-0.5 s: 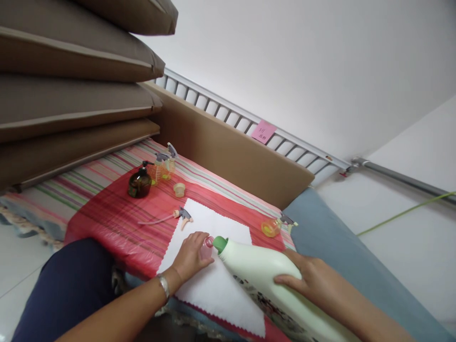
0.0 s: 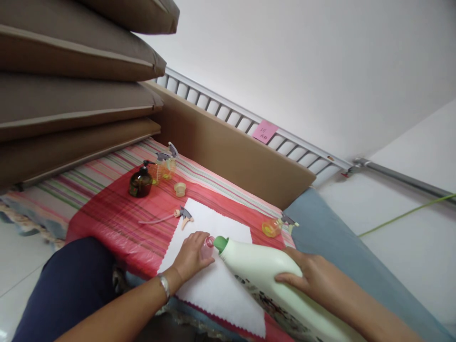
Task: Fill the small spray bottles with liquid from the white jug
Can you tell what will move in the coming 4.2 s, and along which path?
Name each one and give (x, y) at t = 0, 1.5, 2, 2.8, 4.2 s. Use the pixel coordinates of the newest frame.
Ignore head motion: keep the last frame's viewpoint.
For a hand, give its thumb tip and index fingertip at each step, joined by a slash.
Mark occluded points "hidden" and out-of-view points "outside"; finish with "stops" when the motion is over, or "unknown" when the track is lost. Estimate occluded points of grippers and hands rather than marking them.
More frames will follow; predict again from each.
right hand: (277, 271)/(282, 266) (277, 266)/(284, 260) (277, 265)/(281, 257) unknown

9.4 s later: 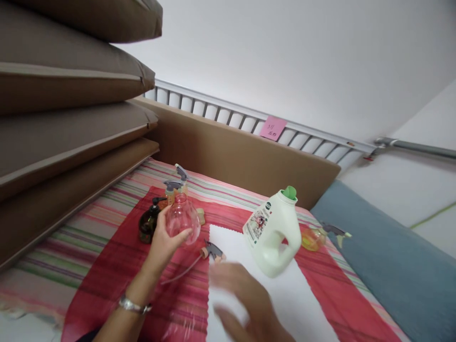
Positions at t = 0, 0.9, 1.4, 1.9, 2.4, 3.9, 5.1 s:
pink clear bottle: (182, 219) (186, 225) (210, 241) (217, 248) (229, 260) (223, 258) (225, 261)
grey and peach spray trigger head with tube: (212, 252) (233, 251) outside (375, 336) (301, 257) (249, 232) (250, 234)
left hand: (189, 228)/(173, 207) (193, 233)/(177, 208) (215, 253)/(206, 222) (218, 261)/(212, 228) (228, 274)/(223, 239) (226, 273)/(217, 238) (230, 276)/(218, 241)

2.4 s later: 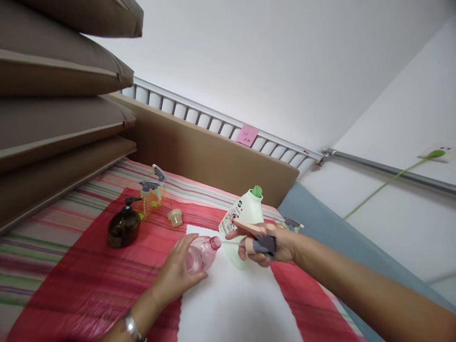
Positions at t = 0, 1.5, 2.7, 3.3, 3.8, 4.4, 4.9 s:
pink clear bottle: (202, 255) (196, 254) (198, 256) (212, 299) (228, 289) (216, 292) (240, 315)
grey and peach spray trigger head with tube: (260, 244) (218, 227) (218, 229) (239, 271) (237, 267) (225, 258) (239, 259)
left hand: (201, 268)/(197, 236) (198, 268)/(191, 235) (202, 270)/(192, 238) (219, 310)/(210, 273) (236, 278)/(226, 271) (227, 267)/(214, 256) (238, 267)/(223, 252)
right hand: (235, 222)/(229, 239) (207, 236)/(210, 228) (209, 239)/(211, 232) (228, 281)/(227, 274) (214, 298)/(225, 267) (208, 323)/(222, 264) outside/(246, 278)

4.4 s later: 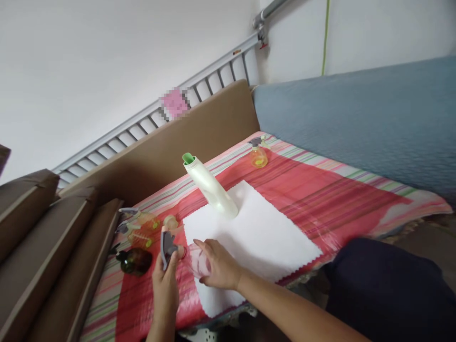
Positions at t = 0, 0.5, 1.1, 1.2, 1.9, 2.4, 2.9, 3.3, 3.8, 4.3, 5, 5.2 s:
pink clear bottle: (199, 261) (178, 282) (170, 300) (167, 310) (184, 324) (159, 323) (173, 315) (168, 313) (180, 313) (178, 315) (176, 304) (175, 313)
grey and peach spray trigger head with tube: (168, 247) (121, 266) (116, 276) (114, 274) (105, 292) (73, 314) (97, 288) (98, 291) (105, 297) (97, 311) (92, 311) (94, 306)
left hand: (176, 250)/(175, 245) (131, 268)/(128, 262) (122, 288)/(120, 282) (118, 289)/(120, 282) (122, 302)/(137, 287) (100, 314)/(112, 291) (112, 295)/(130, 286) (114, 301)/(129, 293) (119, 302)/(133, 294) (116, 312)/(126, 296) (113, 306)/(121, 285) (113, 306)/(127, 288)
right hand: (202, 285)/(195, 240) (189, 308)/(174, 254) (175, 336)/(170, 267) outside/(170, 271) (193, 266)/(172, 300) (187, 331)/(176, 273) (200, 271)/(171, 307) (181, 329)/(188, 265) (203, 267)/(175, 302) (202, 270)/(171, 317) (197, 270)/(177, 272) (196, 282)/(173, 300)

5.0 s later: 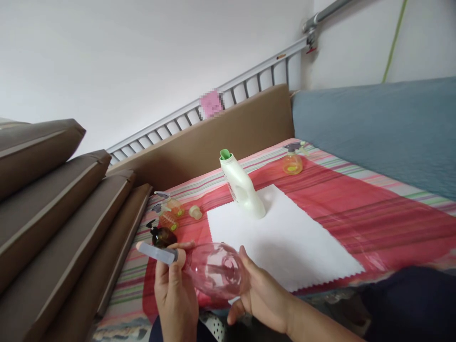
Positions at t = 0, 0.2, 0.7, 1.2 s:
pink clear bottle: (217, 271) (216, 278) (219, 284) (221, 286)
grey and peach spray trigger head with tube: (160, 254) (162, 250) (167, 246) (166, 248)
right hand: (238, 247)/(216, 247) (236, 258)/(212, 269) (236, 256)/(221, 308) (237, 254)/(212, 303)

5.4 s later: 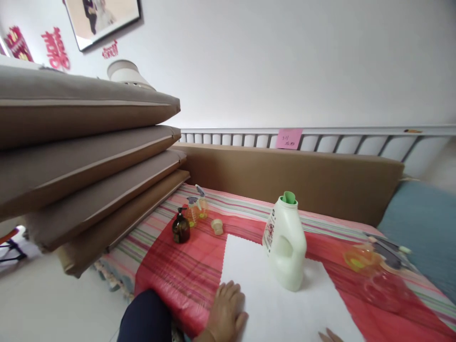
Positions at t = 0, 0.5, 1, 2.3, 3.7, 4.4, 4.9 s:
dark green bottle: (181, 229) (182, 230) (186, 232) (259, 336) outside (266, 323) (244, 302)
black pump head with tube: (180, 211) (180, 212) (176, 214) (220, 265) (211, 249) stops
left hand: (242, 314)/(244, 296) (183, 218)/(177, 214) (186, 217)/(182, 217) (232, 282)/(237, 273) (220, 245)/(221, 248) (274, 326)/(254, 286) (248, 315)/(239, 278)

